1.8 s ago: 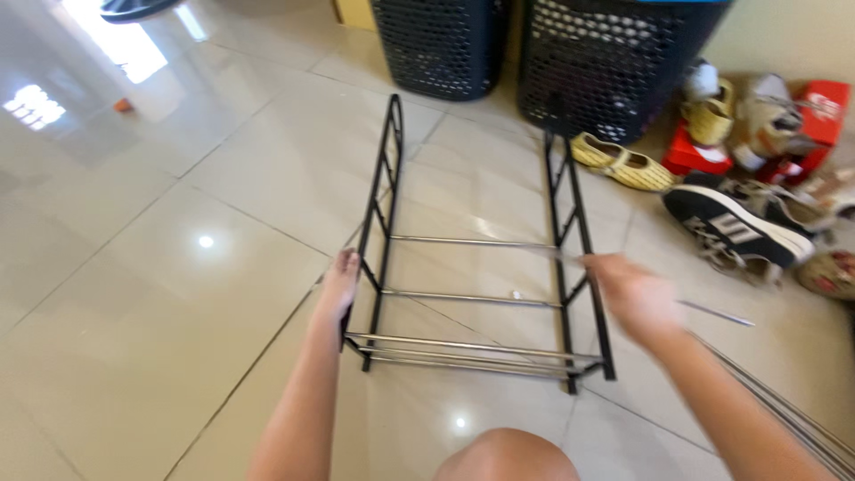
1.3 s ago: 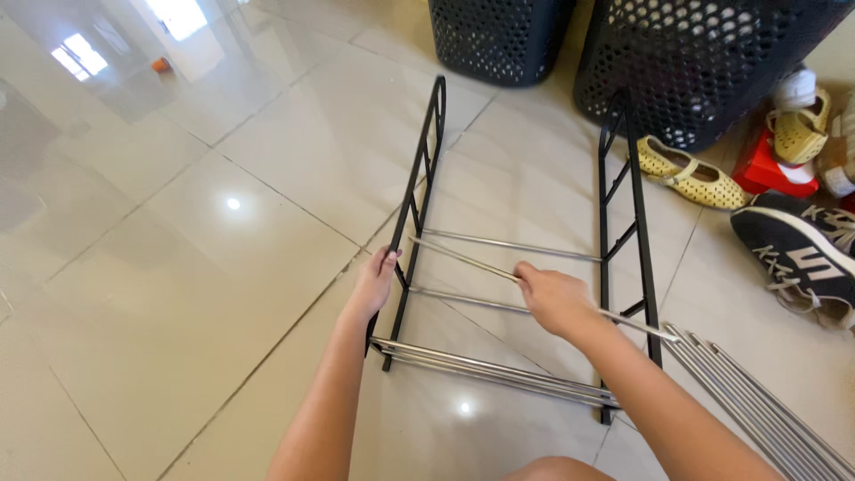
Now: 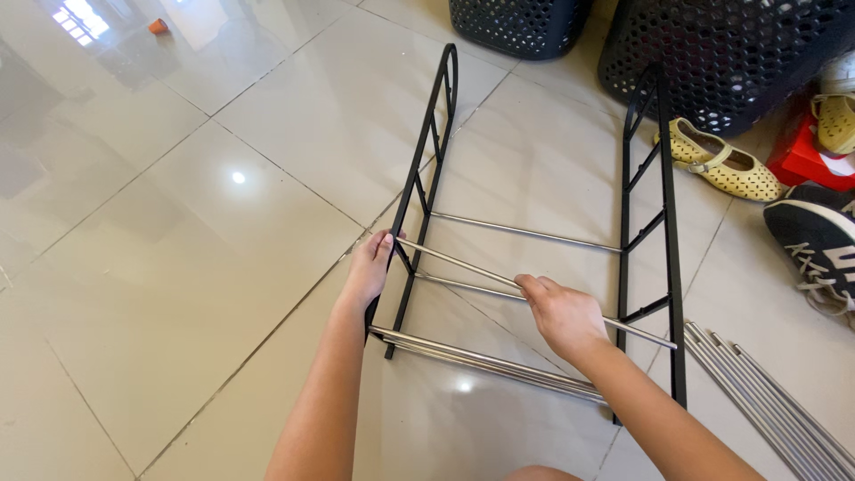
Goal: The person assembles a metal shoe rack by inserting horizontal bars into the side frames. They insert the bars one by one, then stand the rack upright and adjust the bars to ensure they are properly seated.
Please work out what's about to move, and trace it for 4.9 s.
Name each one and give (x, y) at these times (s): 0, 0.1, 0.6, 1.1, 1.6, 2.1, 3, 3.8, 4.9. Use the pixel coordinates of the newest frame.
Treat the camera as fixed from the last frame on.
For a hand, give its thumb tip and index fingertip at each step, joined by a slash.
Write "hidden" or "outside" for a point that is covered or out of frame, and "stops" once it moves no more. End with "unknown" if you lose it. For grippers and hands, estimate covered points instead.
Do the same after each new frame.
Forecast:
black metal shoe rack: (525, 254) (528, 254) (534, 256) (509, 256) (507, 261) (508, 260) (503, 261) (499, 266) (517, 259)
silver metal rod: (534, 290) (537, 290) (539, 281) (511, 284) (495, 283) (495, 283) (493, 284) (489, 288) (516, 283)
silver metal rod: hidden hidden hidden hidden hidden hidden hidden (807, 480) (738, 431)
left hand: (390, 235)/(401, 237) (391, 237)/(403, 236) (391, 246)/(384, 213) (625, 330)/(633, 315) (613, 316)/(620, 311) (613, 318)/(620, 311) (615, 318)/(626, 311) (610, 320)/(621, 312) (455, 290)/(459, 269)
right hand: (528, 297)/(522, 284) (534, 298)/(521, 280) (540, 289)/(529, 271) (680, 297)/(672, 304) (667, 322)/(656, 317) (657, 322)/(650, 317) (656, 318)/(642, 309) (769, 454)/(773, 438) (643, 398)/(621, 373)

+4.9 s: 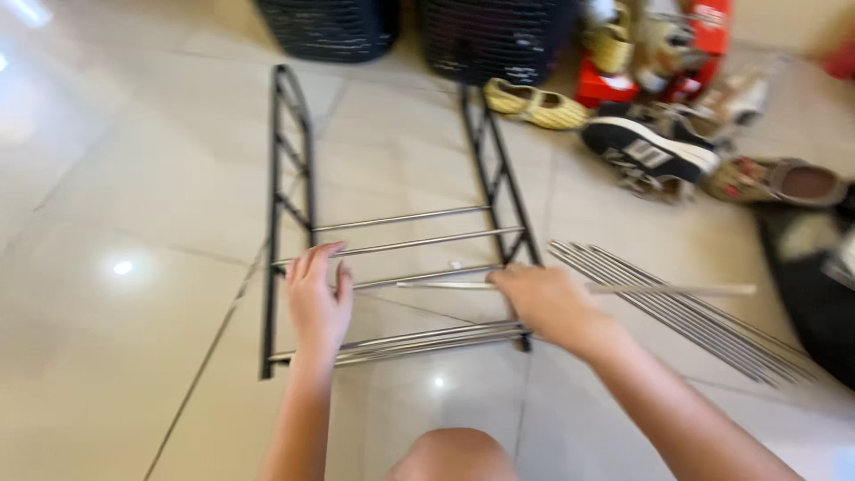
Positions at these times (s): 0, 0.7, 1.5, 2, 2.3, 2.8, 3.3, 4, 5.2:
black metal shoe rack: (398, 230) (417, 218) (413, 218) (415, 227) (417, 230) (401, 229) stops
silver metal rod: (574, 287) (418, 269) (420, 279) (422, 274) (420, 274) (403, 274) (407, 270) (402, 272) (403, 278)
left hand: (342, 266)/(339, 247) (303, 287)/(294, 275) (300, 279)/(300, 270) (306, 283)/(306, 278) (306, 290)/(306, 279) (364, 278)/(367, 273) (487, 275)/(486, 249) (486, 259)/(486, 257) (493, 261)/(490, 257)
right hand: (511, 292)/(492, 282) (396, 268)/(381, 261) (390, 280)/(390, 276) (389, 274)/(386, 275) (393, 273)/(382, 268) (436, 276)/(429, 273) (535, 247)/(531, 231) (513, 261)/(516, 252) (512, 263)/(513, 251)

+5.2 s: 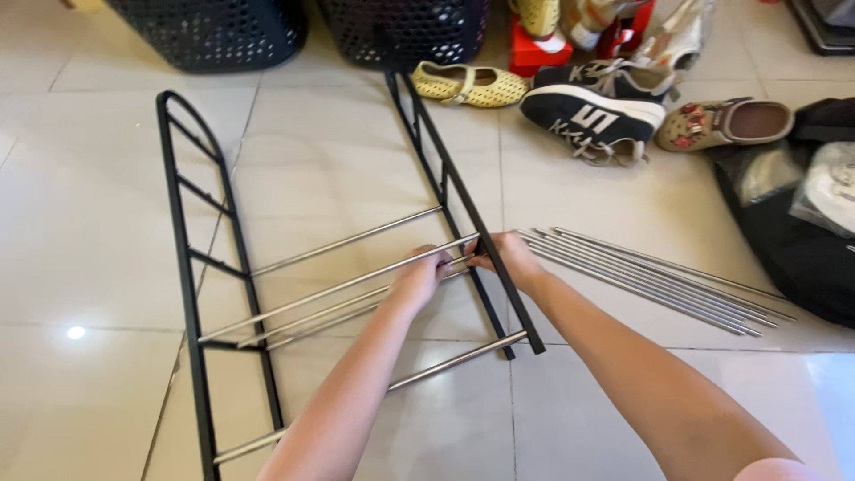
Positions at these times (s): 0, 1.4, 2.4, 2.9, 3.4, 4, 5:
black metal shoe rack: (343, 257) (343, 267) (367, 238) stops
silver metal rod: (358, 301) (375, 291) stops
silver metal rod: hidden (567, 209) (376, 166) (335, 196) (329, 206) (348, 220) (351, 220)
left hand: (449, 265)/(446, 261) (327, 283)/(333, 269) (239, 252)/(223, 237) (230, 247)/(218, 239) (219, 246)/(216, 244) (223, 250)/(243, 258) (217, 252)/(237, 261)
right hand: (469, 264)/(469, 250) (520, 200)/(519, 187) (344, 181)/(344, 179) (296, 199)/(304, 196) (304, 218)/(307, 218) (332, 232)/(340, 229) (331, 238)/(335, 235)

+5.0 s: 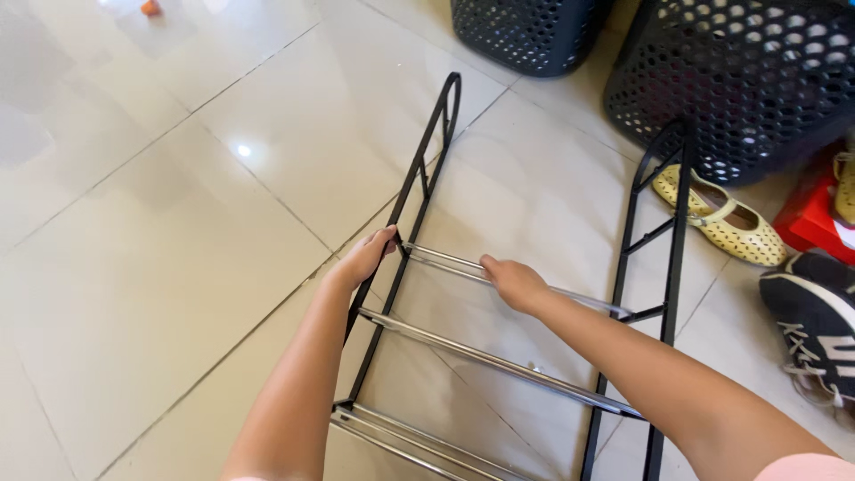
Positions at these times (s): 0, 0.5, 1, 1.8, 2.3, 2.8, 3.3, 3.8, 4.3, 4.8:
black metal shoe rack: (512, 294) (511, 307) (511, 307) (513, 302) (518, 305) (515, 305) (520, 308) (539, 315) (539, 315) (527, 292)
silver metal rod: hidden hidden hidden hidden hidden hidden outside outside (685, 278) (535, 269)
left hand: (392, 226)/(397, 237) (497, 258)/(501, 241) (592, 321)/(589, 304) (594, 316)/(596, 313) (596, 317)/(594, 313) (589, 319)/(592, 315) (568, 310)/(585, 308) (538, 283)/(559, 269) (405, 210)/(394, 202) (405, 219)/(399, 215)
right hand: (483, 274)/(486, 272) (615, 208)/(618, 205) (649, 328)/(641, 305) (626, 333)/(625, 323) (624, 329)/(625, 320) (622, 342)/(622, 313) outside/(747, 469) (817, 383)/(818, 362) (531, 223)/(527, 215) (450, 236)/(450, 232)

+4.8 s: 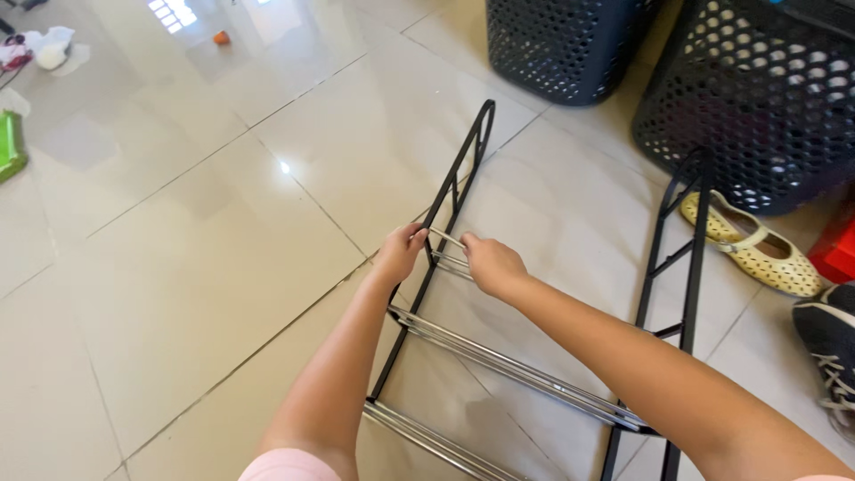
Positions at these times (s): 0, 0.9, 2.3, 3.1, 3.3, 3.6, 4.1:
silver metal rod: (548, 287) (577, 264) (552, 276) (533, 281) stops
left hand: (424, 231)/(420, 227) (420, 228)/(423, 230) (620, 307)/(625, 290) (618, 318)/(619, 312) stops
right hand: (466, 249)/(466, 246) (483, 251)/(466, 239) (725, 285)/(721, 297) (677, 335)/(669, 329) (683, 337)/(664, 324) (696, 324)/(667, 323) (694, 324)/(671, 327)

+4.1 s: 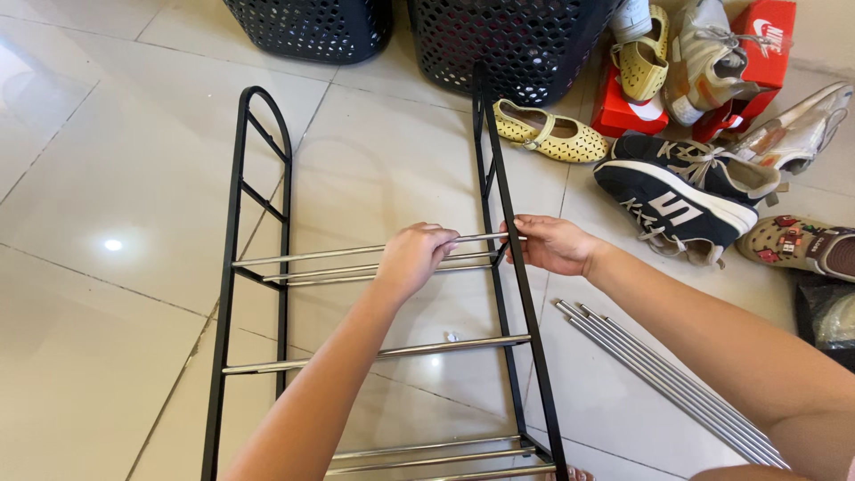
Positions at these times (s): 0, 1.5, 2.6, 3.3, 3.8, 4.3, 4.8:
black metal shoe rack: (381, 279) (377, 278) (378, 281) (374, 282) (375, 285) (398, 274) (400, 234)
silver metal rod: (378, 354) (378, 354) (378, 354) (378, 354) (378, 354) (378, 354) (400, 342)
silver metal rod: (387, 349) (387, 349) (387, 349) (387, 349) (387, 349) (387, 349) (406, 341)
silver metal rod: (378, 266) (378, 266) (378, 266) (378, 266) (378, 266) (378, 266) (362, 241)
silver metal rod: (374, 249) (367, 249) (368, 250) (362, 248) (365, 255) (378, 242) (352, 235)
silver metal rod: hidden hidden hidden (673, 370) (693, 269) (517, 197) (533, 148)
left hand: (453, 246)/(455, 239) (452, 243)/(453, 239) (452, 246)/(452, 242) (439, 248)/(452, 235) (424, 241)/(426, 224) (264, 242)/(241, 220) (220, 190)/(231, 202)
right hand: (516, 220)/(502, 231) (502, 230)/(495, 234) (509, 231)/(501, 239) (634, 340)/(625, 332) (608, 226)/(599, 206) (408, 191)/(408, 177) (429, 121)/(434, 102)

